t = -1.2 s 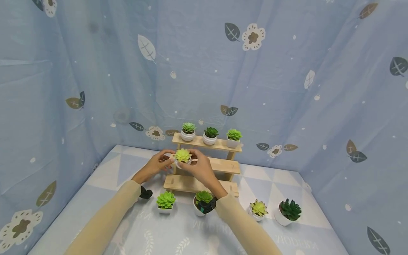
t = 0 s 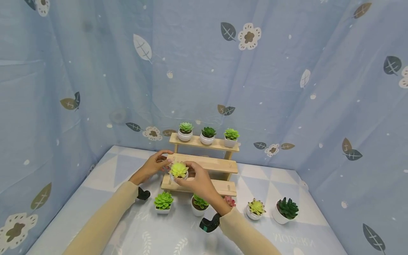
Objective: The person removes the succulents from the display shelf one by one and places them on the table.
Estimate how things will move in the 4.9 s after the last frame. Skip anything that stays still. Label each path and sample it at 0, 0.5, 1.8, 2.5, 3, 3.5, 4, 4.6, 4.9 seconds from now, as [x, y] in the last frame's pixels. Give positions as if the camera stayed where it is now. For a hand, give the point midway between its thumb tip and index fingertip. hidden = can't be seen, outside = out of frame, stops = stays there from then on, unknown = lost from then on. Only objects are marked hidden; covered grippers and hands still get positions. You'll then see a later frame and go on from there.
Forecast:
yellow-green succulent in round white pot: [178, 172] [178, 178] [181, 196] [182, 207] [181, 213] [179, 221] stops
right hand: [176, 171] [175, 177] [177, 195] [179, 205] [177, 212] [176, 220] stops

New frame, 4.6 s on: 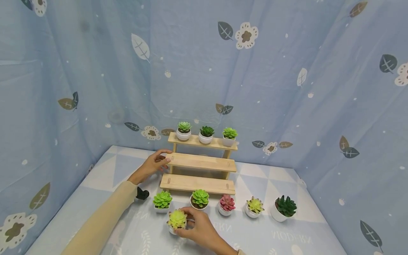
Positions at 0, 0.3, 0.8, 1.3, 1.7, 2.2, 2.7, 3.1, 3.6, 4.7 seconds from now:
right hand: [174, 220] [174, 221] [174, 223] [175, 224] [183, 212] [198, 185] [209, 168] [219, 159] [228, 151] [232, 136]

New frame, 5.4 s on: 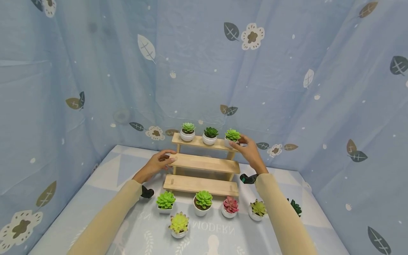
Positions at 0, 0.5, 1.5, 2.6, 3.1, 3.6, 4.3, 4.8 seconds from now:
bright green succulent in square white pot: [233, 138] [233, 138] [234, 142] [233, 153] [232, 160] [231, 168] [229, 178] [228, 183]
right hand: [233, 138] [232, 138] [235, 141] [232, 154] [231, 161] [230, 168] [228, 177] [227, 183]

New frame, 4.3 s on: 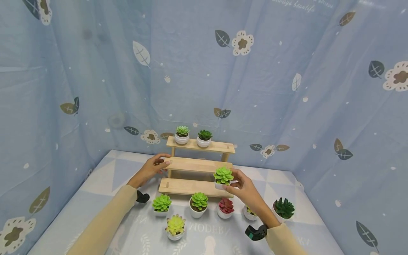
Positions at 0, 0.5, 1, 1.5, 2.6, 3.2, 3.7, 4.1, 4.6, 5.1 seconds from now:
bright green succulent in square white pot: [223, 178] [223, 183] [223, 192] [221, 202] [216, 218] [214, 225] stops
right hand: [222, 178] [222, 184] [222, 192] [220, 201] [215, 217] [214, 222] stops

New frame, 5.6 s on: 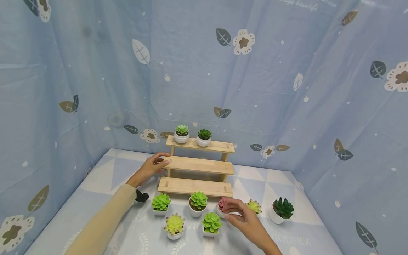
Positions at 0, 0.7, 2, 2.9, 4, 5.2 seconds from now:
right hand: [223, 208] [222, 181] [209, 153] [207, 141] [203, 135] [205, 135]

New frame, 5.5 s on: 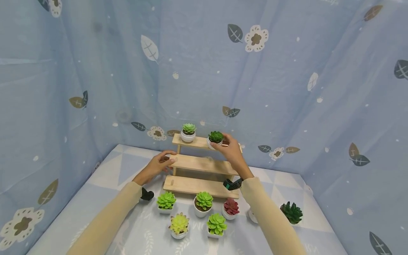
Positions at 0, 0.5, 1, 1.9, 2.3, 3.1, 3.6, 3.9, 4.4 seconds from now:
dark green succulent in ribbed white pot: [215, 140] [217, 143] [219, 149] [223, 156] [227, 161] [235, 173] [238, 179] [240, 184] [242, 191]
right hand: [214, 137] [214, 142] [217, 148] [221, 156] [225, 161] [232, 172] [236, 179] [237, 182] [239, 189]

